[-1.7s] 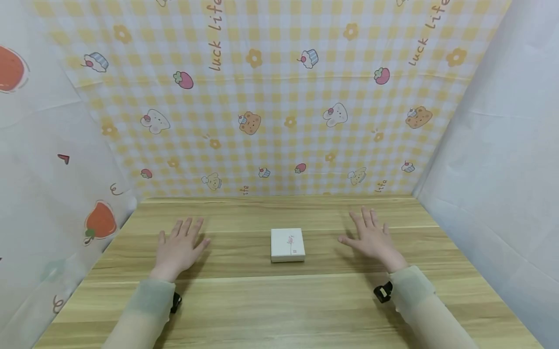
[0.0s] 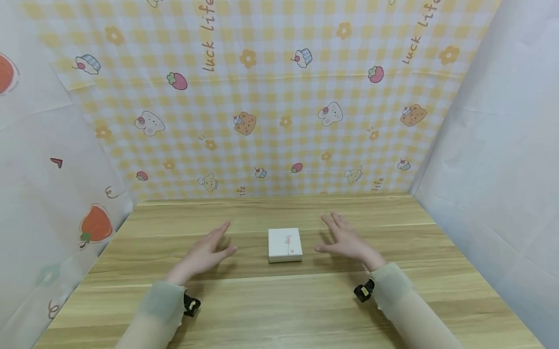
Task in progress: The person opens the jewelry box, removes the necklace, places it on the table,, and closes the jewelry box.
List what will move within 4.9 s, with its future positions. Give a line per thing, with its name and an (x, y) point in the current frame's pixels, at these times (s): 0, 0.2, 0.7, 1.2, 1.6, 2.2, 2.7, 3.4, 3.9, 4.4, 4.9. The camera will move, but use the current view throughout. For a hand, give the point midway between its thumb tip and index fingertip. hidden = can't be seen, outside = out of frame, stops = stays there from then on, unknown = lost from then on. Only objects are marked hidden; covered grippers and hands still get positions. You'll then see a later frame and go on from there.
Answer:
right hand: (317, 232) (315, 233) (309, 235) (303, 239) (295, 241) (289, 242) (286, 241) (286, 243) (281, 244) (280, 244) (282, 239)

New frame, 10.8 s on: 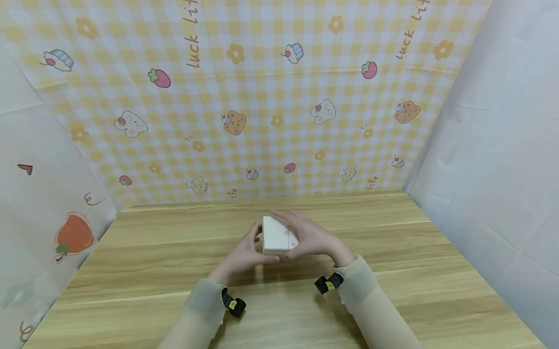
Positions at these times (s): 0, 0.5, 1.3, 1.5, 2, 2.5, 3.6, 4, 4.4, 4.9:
white jewelry box lid: (279, 234) (280, 233) (281, 233) (281, 233) (282, 232) (283, 229) (291, 223) (301, 222) (314, 219) (321, 224)
white jewelry box base with black insert: (278, 253) (278, 253) (277, 253) (278, 253) (278, 252) (276, 250) (271, 236) (275, 234) stops
right hand: (274, 235) (274, 235) (275, 235) (274, 235) (274, 234) (276, 230) (285, 223) (295, 223) (308, 220) (318, 223)

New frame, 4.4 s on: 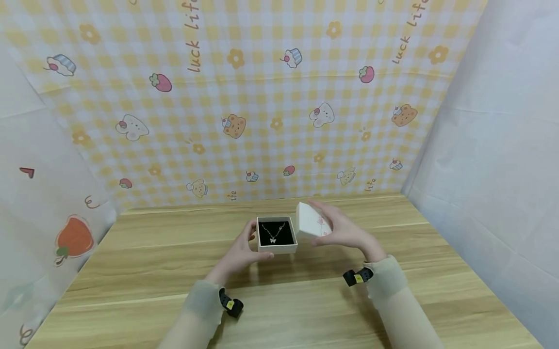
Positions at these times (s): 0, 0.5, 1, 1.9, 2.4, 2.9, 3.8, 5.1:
white jewelry box lid: (314, 221) (320, 225) (324, 238) (326, 248) (327, 250) (327, 251) (326, 256) (326, 256)
right hand: (308, 222) (317, 225) (321, 241) (324, 252) (324, 254) (323, 254) (307, 238) (283, 231)

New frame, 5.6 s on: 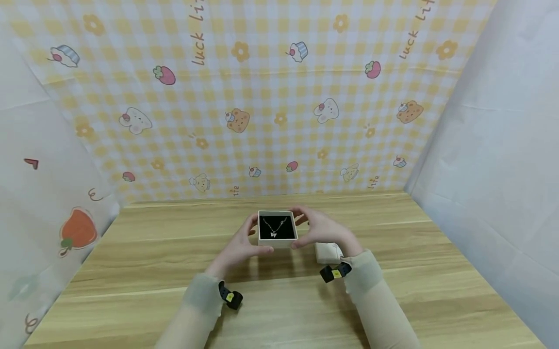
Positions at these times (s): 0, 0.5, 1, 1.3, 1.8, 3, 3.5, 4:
white jewelry box base with black insert: (278, 229) (279, 229) (277, 233) (277, 235) (276, 238) (274, 244) (273, 248) (272, 249)
left hand: (266, 232) (264, 230) (263, 231) (263, 233) (262, 236) (260, 245) (260, 248) (259, 250)
right hand: (286, 228) (287, 229) (285, 232) (285, 235) (284, 237) (282, 245) (281, 248) (280, 251)

